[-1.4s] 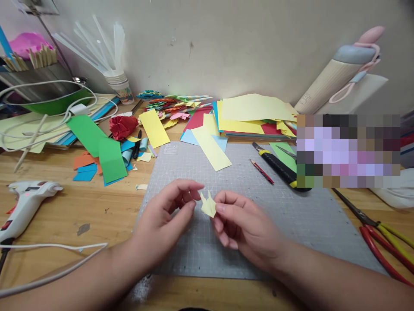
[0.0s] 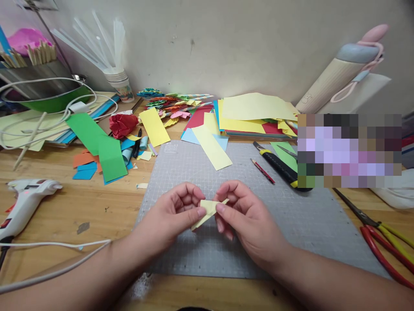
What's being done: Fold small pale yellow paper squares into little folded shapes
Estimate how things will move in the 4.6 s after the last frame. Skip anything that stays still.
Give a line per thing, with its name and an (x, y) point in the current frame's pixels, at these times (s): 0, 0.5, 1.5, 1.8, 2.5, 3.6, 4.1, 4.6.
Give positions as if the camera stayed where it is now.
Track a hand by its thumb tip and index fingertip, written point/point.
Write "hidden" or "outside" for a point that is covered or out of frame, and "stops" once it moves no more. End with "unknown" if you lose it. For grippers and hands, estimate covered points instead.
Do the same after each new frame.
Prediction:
small pale yellow folded paper: (209, 210) (208, 209) (210, 201) (211, 201) (207, 198) (211, 202) (211, 201) (209, 182)
left hand: (210, 207)/(202, 202) (214, 214)/(205, 202) (209, 207)/(205, 217) (211, 207)/(204, 219) (206, 203)/(193, 214) (200, 206)/(201, 209) (206, 220)/(208, 217) (207, 195)/(207, 203)
right hand: (213, 203)/(218, 197) (211, 206)/(215, 199) (206, 205)/(212, 211) (207, 206)/(217, 212) (210, 197)/(216, 209) (211, 197)/(215, 214) (210, 199)/(213, 221) (206, 184)/(213, 204)

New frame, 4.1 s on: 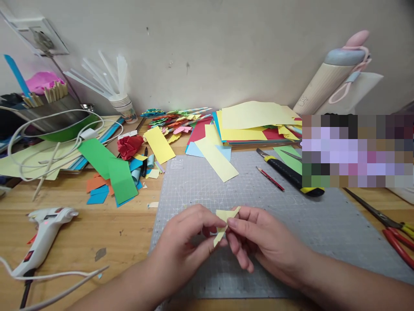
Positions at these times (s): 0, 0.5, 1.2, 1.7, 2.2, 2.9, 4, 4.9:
small pale yellow folded paper: (224, 218) (222, 202) (215, 198) (218, 197) (214, 198) (201, 223) (198, 227) (198, 227)
left hand: (222, 238)/(225, 236) (221, 216)/(223, 224) (209, 211)/(212, 218) (216, 206)/(211, 206) (207, 210)/(211, 213) (191, 233)/(195, 241) (189, 227)/(190, 232) (188, 220)/(187, 229)
right hand: (224, 217)/(230, 239) (220, 204)/(228, 223) (213, 204)/(215, 213) (217, 202)/(219, 212) (213, 201)/(220, 217) (214, 234)/(205, 234) (223, 248)/(205, 245) (216, 238)/(208, 249)

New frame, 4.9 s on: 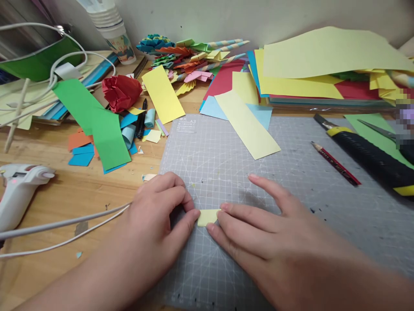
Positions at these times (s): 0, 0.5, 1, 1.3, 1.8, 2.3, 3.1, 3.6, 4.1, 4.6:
small pale yellow folded paper: (208, 218) (207, 217) (208, 215) (208, 216) (207, 216) (203, 219) (215, 217) (216, 219) (216, 221) (214, 217)
left hand: (194, 206)/(191, 218) (192, 206)/(190, 217) (197, 213)/(196, 212) (194, 212)/(194, 213) (192, 204)/(193, 209) (195, 204)/(195, 209) (204, 216)/(208, 225) (212, 224)/(208, 226) (214, 227)/(208, 225) (211, 224)/(207, 227)
right hand: (235, 241)/(220, 248) (235, 239)/(216, 246) (234, 242)/(210, 236) (237, 244)/(209, 235) (233, 244)/(214, 241) (229, 234)/(207, 226) (227, 226)/(230, 234) (229, 224)/(234, 237) (233, 234)/(235, 244) (225, 229)/(221, 237)

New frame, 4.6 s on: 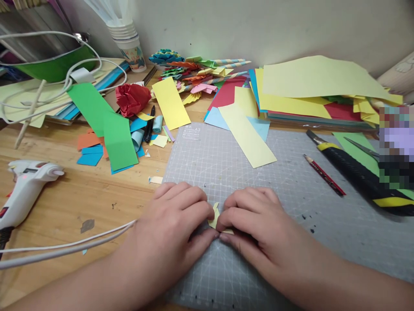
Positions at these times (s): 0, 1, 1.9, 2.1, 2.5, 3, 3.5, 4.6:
left hand: (213, 225)/(209, 228) (215, 247)/(217, 244) (209, 246)/(217, 239) (208, 245)/(216, 243) (207, 245)/(216, 242) (213, 244)/(218, 240) (221, 249)/(226, 236) (217, 253)/(226, 245)
right hand: (226, 230)/(222, 237) (233, 222)/(230, 230) (234, 217)/(233, 226) (234, 214)/(233, 224) (231, 213)/(231, 221) (231, 207)/(231, 221) (230, 209)/(232, 219) (235, 210)/(234, 218)

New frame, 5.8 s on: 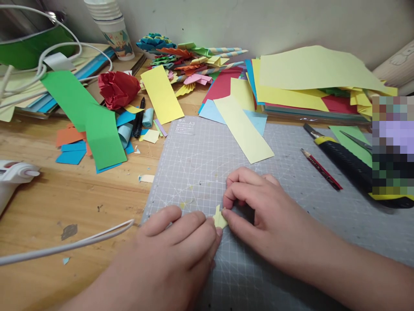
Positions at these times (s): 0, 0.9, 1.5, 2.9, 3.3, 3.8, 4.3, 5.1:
small pale yellow folded paper: (220, 219) (219, 217) (220, 216) (220, 219) (208, 220) (206, 221) (207, 220) (204, 217)
left hand: (211, 255)/(217, 243) (218, 260)/(219, 242) (211, 259)/(219, 243) (208, 214)/(212, 222) (198, 214)/(200, 220) (197, 209)/(200, 216) (198, 208)/(199, 216) (195, 205)/(199, 210)

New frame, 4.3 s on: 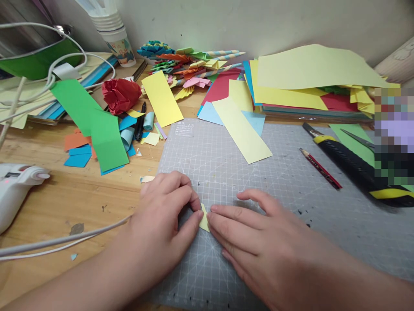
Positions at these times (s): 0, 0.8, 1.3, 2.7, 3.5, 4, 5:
small pale yellow folded paper: (204, 219) (202, 216) (204, 217) (202, 220) (203, 221) (205, 218) (245, 192)
left hand: (196, 208)/(198, 215) (194, 205)/(197, 209) (195, 217)/(198, 213) (197, 259)/(211, 239) (199, 263)/(210, 250) (203, 233)/(209, 239) (242, 169)/(230, 182)
right hand: (227, 243)/(221, 253) (217, 243)/(210, 247) (221, 228)/(211, 237) (217, 229)/(219, 240) (213, 216)/(196, 207) (230, 200)/(211, 195) (245, 197)/(254, 225)

